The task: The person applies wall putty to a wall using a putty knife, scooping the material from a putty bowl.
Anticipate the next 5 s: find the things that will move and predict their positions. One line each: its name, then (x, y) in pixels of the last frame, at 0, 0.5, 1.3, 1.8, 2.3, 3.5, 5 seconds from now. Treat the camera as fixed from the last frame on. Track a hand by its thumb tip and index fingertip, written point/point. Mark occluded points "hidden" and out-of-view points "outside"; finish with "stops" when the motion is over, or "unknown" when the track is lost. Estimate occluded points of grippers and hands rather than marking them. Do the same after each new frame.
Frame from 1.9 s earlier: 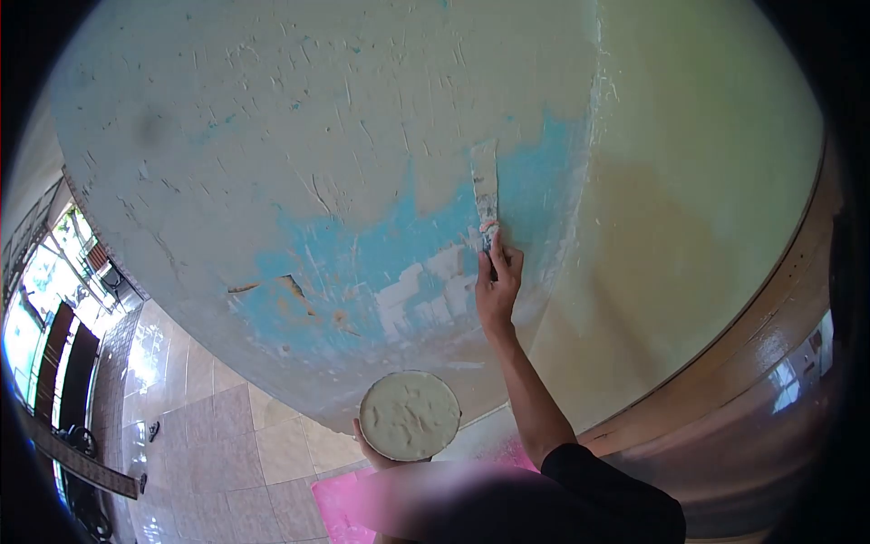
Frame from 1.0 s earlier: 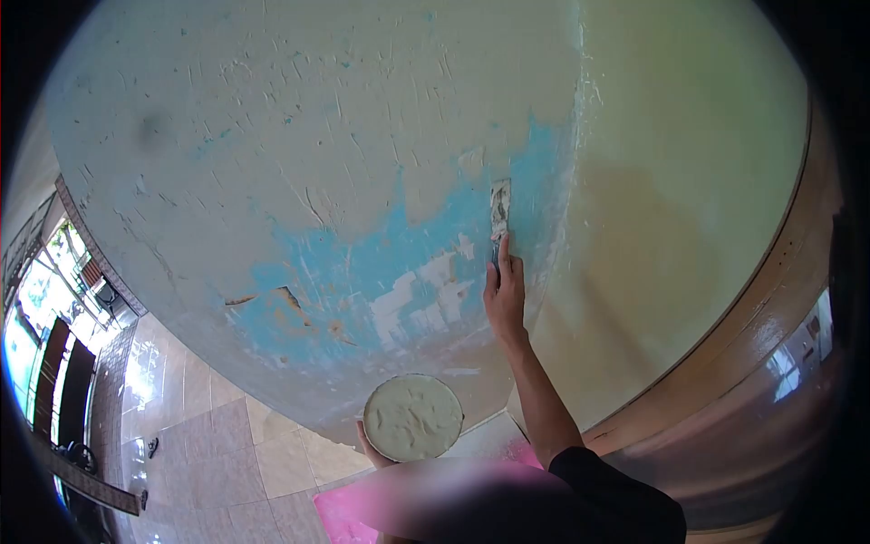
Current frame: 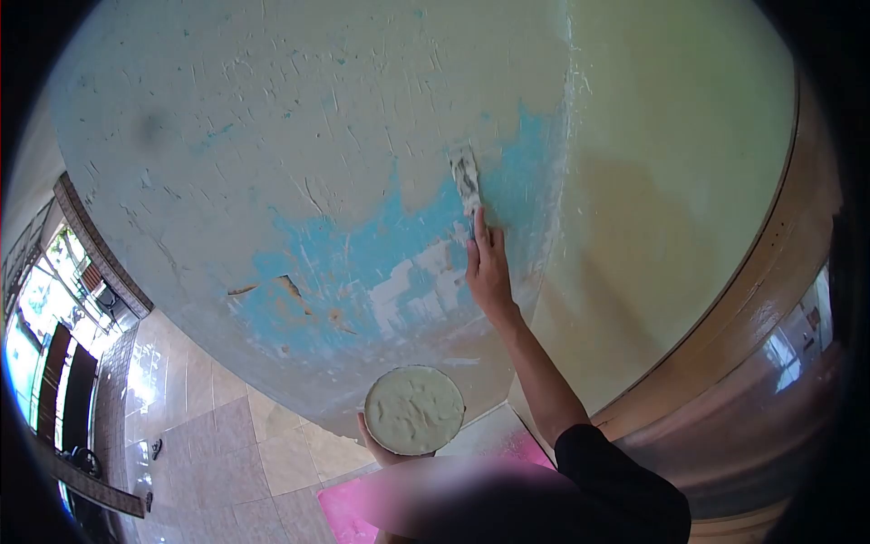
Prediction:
putty knife: (470, 199) (470, 206) (492, 203) (504, 195) (495, 181) (473, 258) (489, 410)
round bowl of putty: (415, 411) (413, 415) (412, 416) (414, 419) (417, 418) (411, 428) (432, 421)
left hand: (359, 416)/(394, 390) (358, 421)/(392, 393) (357, 423)/(393, 394) (359, 425)/(393, 397) (361, 426)/(396, 396) (354, 438)/(387, 406) (370, 425)/(418, 395)
right hand: (473, 247)/(481, 212) (468, 254)/(479, 220) (488, 247)/(499, 212) (499, 237)/(512, 204) (497, 232)/(507, 198) (474, 289)/(481, 259) (524, 402)/(511, 397)

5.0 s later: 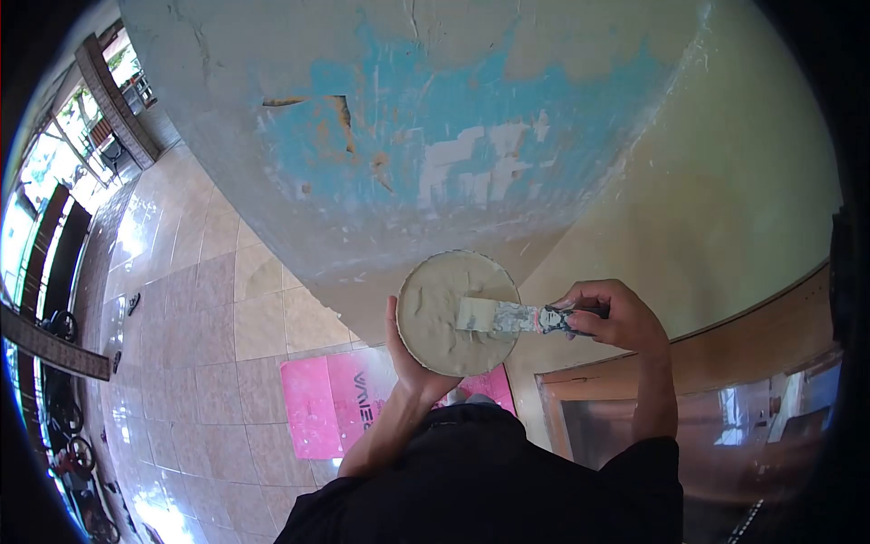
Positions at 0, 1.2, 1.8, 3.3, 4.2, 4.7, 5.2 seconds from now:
putty knife: (527, 318) (512, 337) (604, 247) (629, 130) (641, 95) (634, 95) (633, 91)
round bowl of putty: (458, 313) (450, 316) (455, 303) hidden (480, 299) stops
right hand: (568, 322)/(554, 312) (540, 334)/(522, 341) (609, 274)/(582, 263) (614, 149)/(641, 135) (623, 131)/(649, 112) (618, 133)/(642, 113) (617, 132)/(639, 111)

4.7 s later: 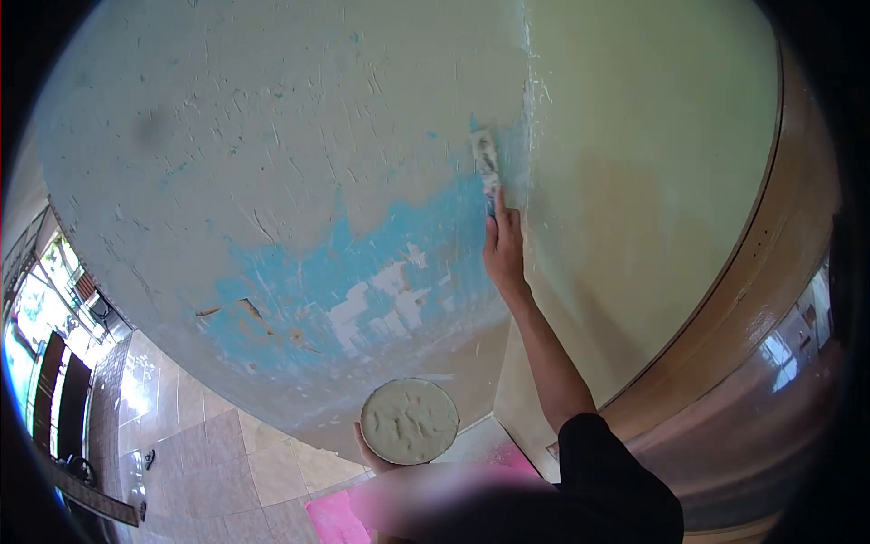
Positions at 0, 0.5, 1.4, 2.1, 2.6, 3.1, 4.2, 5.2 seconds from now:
putty knife: (489, 178) (487, 175) (496, 219) (497, 168) (494, 173) (500, 175) (506, 369) (532, 311)
round bowl of putty: (409, 422) (409, 422) (417, 419) hidden hidden (417, 418) (447, 363) (455, 383)
right hand: (489, 223)/(502, 191) (488, 223)/(500, 191) (493, 253)/(504, 223) (497, 216)/(508, 182) (492, 222)/(503, 190) (497, 222)/(507, 190) (529, 392)/(519, 367) (552, 329)/(530, 320)

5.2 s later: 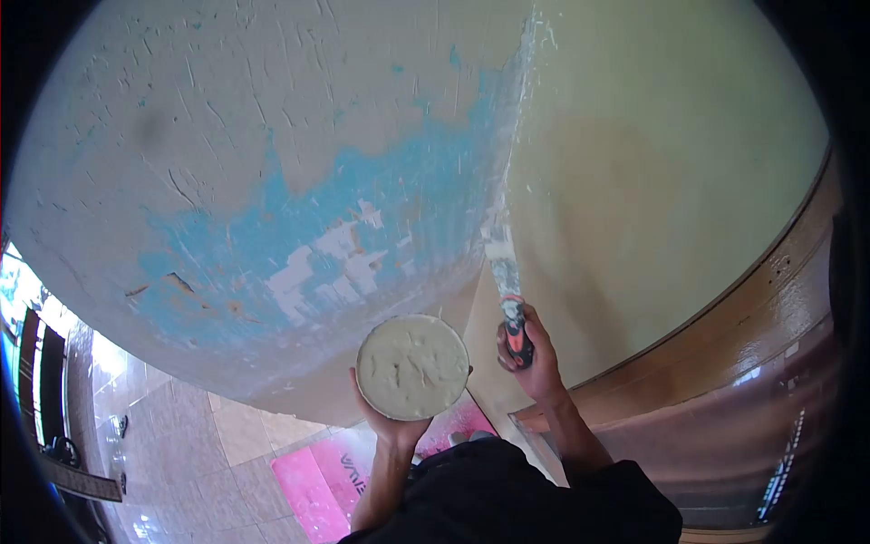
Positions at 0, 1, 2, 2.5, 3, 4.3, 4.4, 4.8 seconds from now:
putty knife: (508, 292) (460, 187) (446, 188) (460, 192) (467, 167) (476, 391) (480, 396) (473, 403)
round bowl of putty: (412, 367) (389, 369) (391, 376) (396, 379) (400, 379) (406, 388) (406, 389) (411, 394)
left hand: (350, 370)/(394, 337) (331, 381)/(367, 344) (331, 386)/(368, 350) (333, 389)/(373, 354) (338, 388)/(380, 354) unknown
right hand: (530, 318)/(505, 302) (458, 223)/(472, 193) (445, 224)/(455, 194) (459, 225)/(470, 197) (460, 205)/(476, 176) (511, 390)/(501, 375) (514, 393)/(501, 377) (501, 401)/(490, 388)

